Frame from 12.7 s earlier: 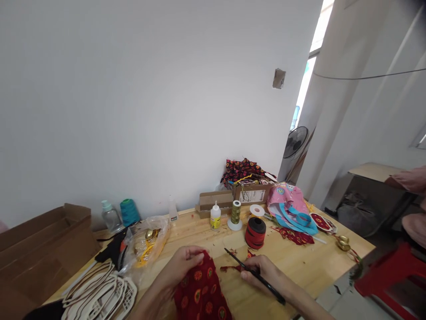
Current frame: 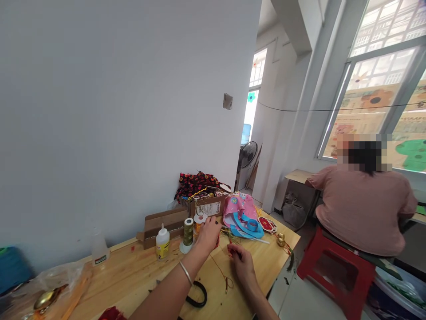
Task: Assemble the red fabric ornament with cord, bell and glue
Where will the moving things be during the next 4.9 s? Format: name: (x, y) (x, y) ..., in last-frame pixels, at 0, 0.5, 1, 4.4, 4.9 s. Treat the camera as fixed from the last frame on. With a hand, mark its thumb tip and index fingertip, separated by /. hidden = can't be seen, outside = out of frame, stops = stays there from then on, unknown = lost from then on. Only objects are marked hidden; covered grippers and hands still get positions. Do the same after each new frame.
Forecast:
red cord spool: (215, 238) (209, 242) (202, 236) stops
small red fabric scraps: (231, 252) (222, 273) (233, 265) hidden hidden
left hand: (221, 232)/(221, 228) (214, 233)/(214, 229) (217, 266)/(223, 267) (206, 262)/(215, 241) unknown
right hand: (232, 249)/(225, 247) (219, 263)/(214, 269) (239, 268)/(230, 268) (202, 297)/(201, 261) outside/(178, 283)

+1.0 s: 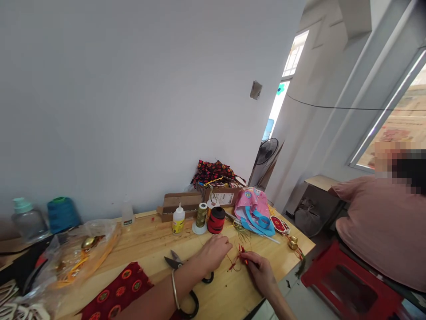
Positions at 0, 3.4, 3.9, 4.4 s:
left hand: (225, 251)/(231, 254) (219, 245)/(229, 228) unknown
right hand: (246, 258)/(238, 257) (215, 275)/(216, 243) (196, 308)/(197, 256) (205, 302)/(199, 276)

